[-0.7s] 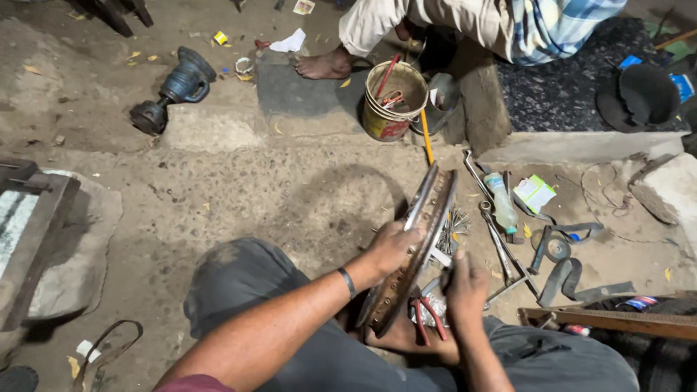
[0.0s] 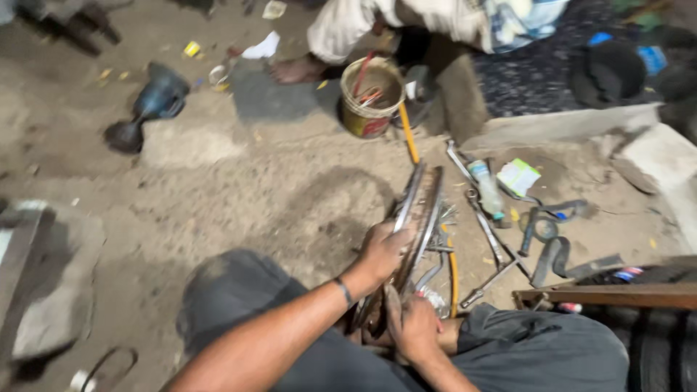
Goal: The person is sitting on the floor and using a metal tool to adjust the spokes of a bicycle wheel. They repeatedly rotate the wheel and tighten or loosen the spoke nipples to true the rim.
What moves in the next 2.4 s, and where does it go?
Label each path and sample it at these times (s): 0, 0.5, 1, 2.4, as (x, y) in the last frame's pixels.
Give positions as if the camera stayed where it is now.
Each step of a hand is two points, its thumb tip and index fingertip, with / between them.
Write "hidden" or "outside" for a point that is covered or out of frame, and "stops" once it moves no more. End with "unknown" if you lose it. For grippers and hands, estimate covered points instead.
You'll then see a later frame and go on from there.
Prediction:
left hand: (410, 231)/(415, 241) (404, 234)/(409, 241) (407, 243)/(400, 245) (409, 244)/(407, 241)
right hand: (391, 294)/(395, 283) (408, 272)/(400, 273) (416, 264)/(413, 259) (401, 272)/(388, 279)

